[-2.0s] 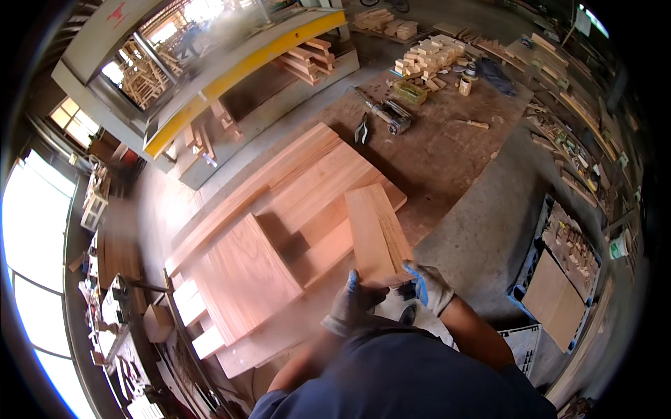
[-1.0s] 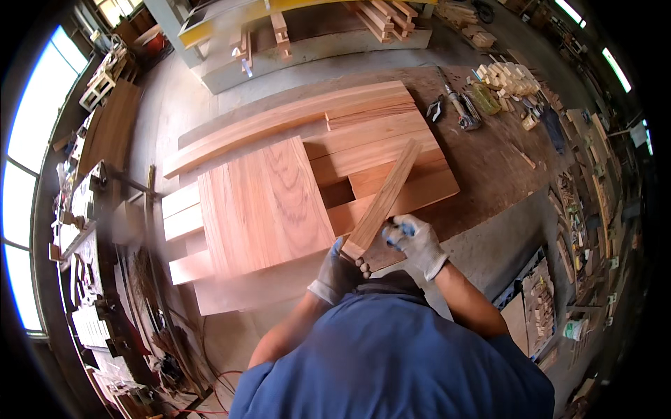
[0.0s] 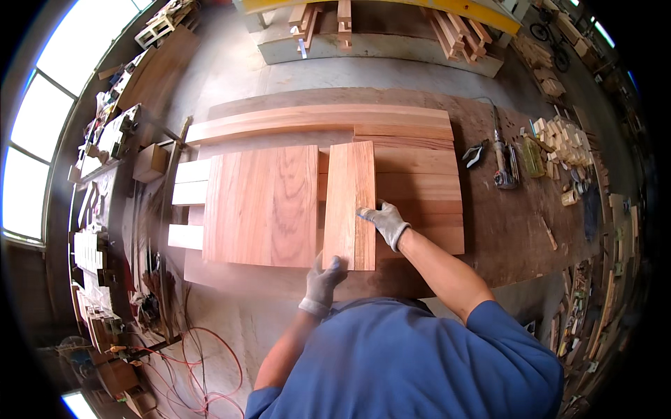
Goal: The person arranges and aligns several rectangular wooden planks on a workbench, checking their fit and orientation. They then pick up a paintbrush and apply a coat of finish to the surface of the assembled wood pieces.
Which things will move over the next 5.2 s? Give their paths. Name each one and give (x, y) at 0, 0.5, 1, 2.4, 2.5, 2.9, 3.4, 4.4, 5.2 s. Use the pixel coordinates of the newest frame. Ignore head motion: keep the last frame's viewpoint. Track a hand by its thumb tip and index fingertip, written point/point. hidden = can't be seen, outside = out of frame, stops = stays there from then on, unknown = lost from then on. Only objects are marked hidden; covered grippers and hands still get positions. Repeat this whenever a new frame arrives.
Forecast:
left hand: (336, 258)/(334, 253) (328, 270)/(330, 269) (330, 272)/(333, 267) (300, 213)/(281, 194) (300, 213)/(280, 194) (300, 213)/(281, 195) (295, 214)/(277, 195) stops
right hand: (358, 211)/(362, 203) (354, 216)/(367, 207) (355, 216)/(367, 199) (443, 270)/(461, 247) (443, 268)/(458, 250) (446, 259)/(451, 256) (444, 259)/(445, 259) (442, 257)/(444, 256) (442, 257)/(447, 252)

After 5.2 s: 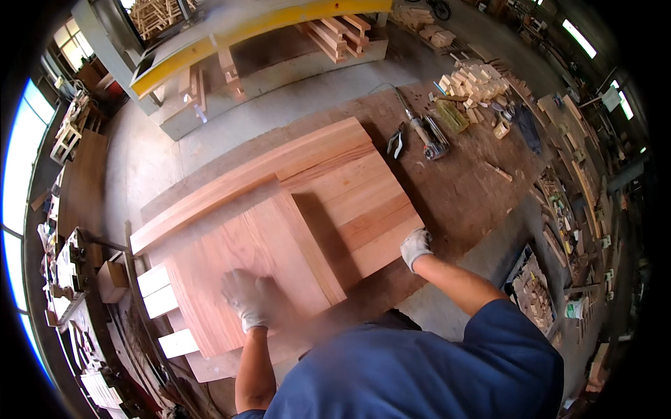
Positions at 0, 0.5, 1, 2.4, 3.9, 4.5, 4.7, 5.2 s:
short wooden plank: (300, 252) (300, 252) (300, 252) (300, 252) (326, 244) (371, 235) (371, 240) (373, 243)
right hand: (412, 247)/(414, 240) (412, 245)/(415, 239) (414, 244)/(416, 237) (414, 243)/(416, 237) (377, 269)/(385, 264) (431, 236)/(431, 208) (429, 244)/(431, 220) (426, 241)/(428, 225)

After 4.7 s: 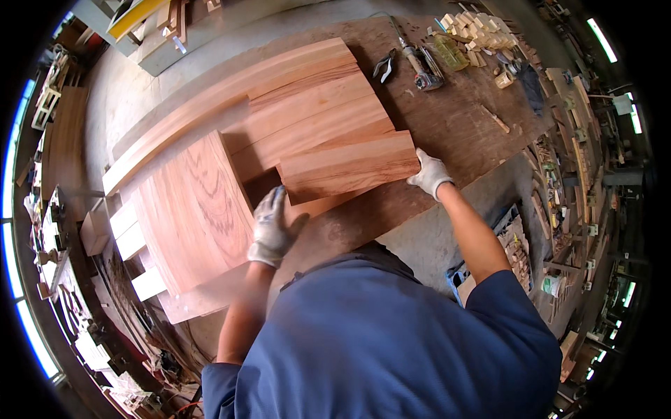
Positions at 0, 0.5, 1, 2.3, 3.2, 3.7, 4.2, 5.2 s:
short wooden plank: (349, 167) (350, 169) (351, 174) (354, 172) (350, 170) (343, 171) (340, 177) (314, 196)
left hand: (300, 215)/(279, 185) (314, 227)/(298, 206) (315, 224)/(301, 195) (312, 217)/(305, 190) (311, 221)/(297, 191) (297, 228)/(279, 198) (301, 232)/(269, 200) (297, 234)/(267, 203)
right hand: (413, 179)/(417, 153) (410, 175)/(414, 158) (405, 177)/(415, 158) (411, 173)/(418, 157) (409, 174)/(418, 160) (395, 180)/(404, 176) (395, 184)/(399, 184) (433, 145)/(437, 134)

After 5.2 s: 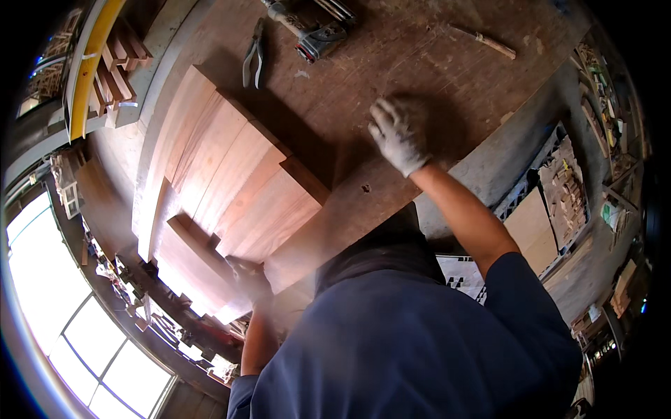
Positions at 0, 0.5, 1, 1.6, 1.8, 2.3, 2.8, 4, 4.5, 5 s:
right hand: (371, 128)/(373, 108) (376, 114)/(383, 91) stops

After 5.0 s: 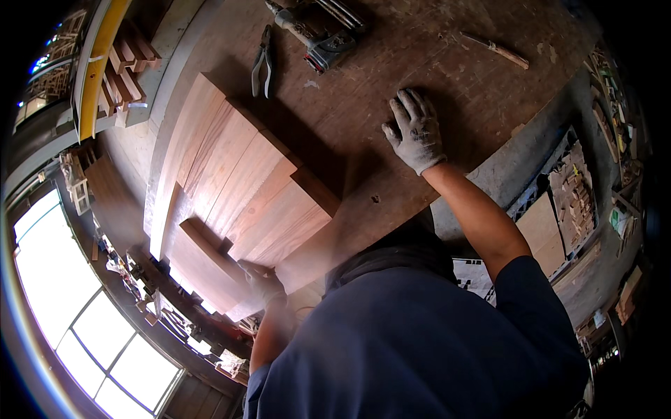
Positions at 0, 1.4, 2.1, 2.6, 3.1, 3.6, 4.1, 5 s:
left hand: (272, 267)/(239, 260) (271, 269)/(238, 261) (270, 269)/(238, 260) (271, 268)/(239, 261) (270, 269)/(238, 261) (267, 271)/(237, 261) (269, 266)/(239, 259) (279, 255)/(250, 244)

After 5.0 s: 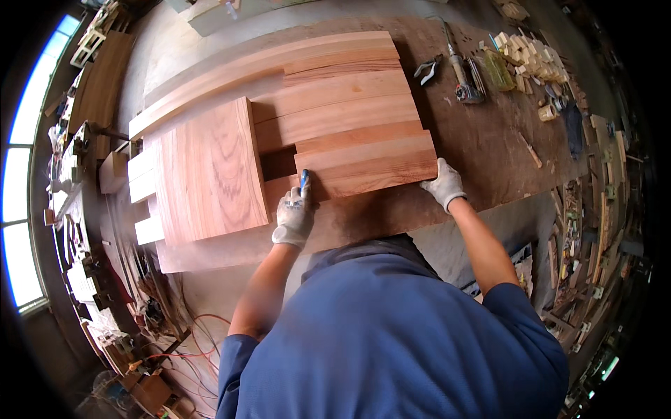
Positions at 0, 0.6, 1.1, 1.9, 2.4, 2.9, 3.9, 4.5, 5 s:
short wooden plank: (367, 166) (363, 168) (364, 165) (367, 165) (370, 163) (375, 163) (299, 162) (286, 150) (285, 151)
left hand: (315, 206)/(305, 172) (311, 207)/(301, 178) (314, 207)/(301, 175) (312, 204)/(304, 176) (317, 203)/(306, 173) (332, 217)/(316, 192) (303, 221)/(303, 227) (294, 207)/(299, 213) (310, 237)/(315, 241)
right hand: (424, 184)/(435, 167) (417, 186)/(428, 172) (417, 186)/(430, 175) (420, 184)/(433, 173) (427, 183)/(436, 175) (434, 155)/(434, 144) (319, 165)/(326, 146) (301, 161)/(308, 135) (355, 188)/(352, 150)

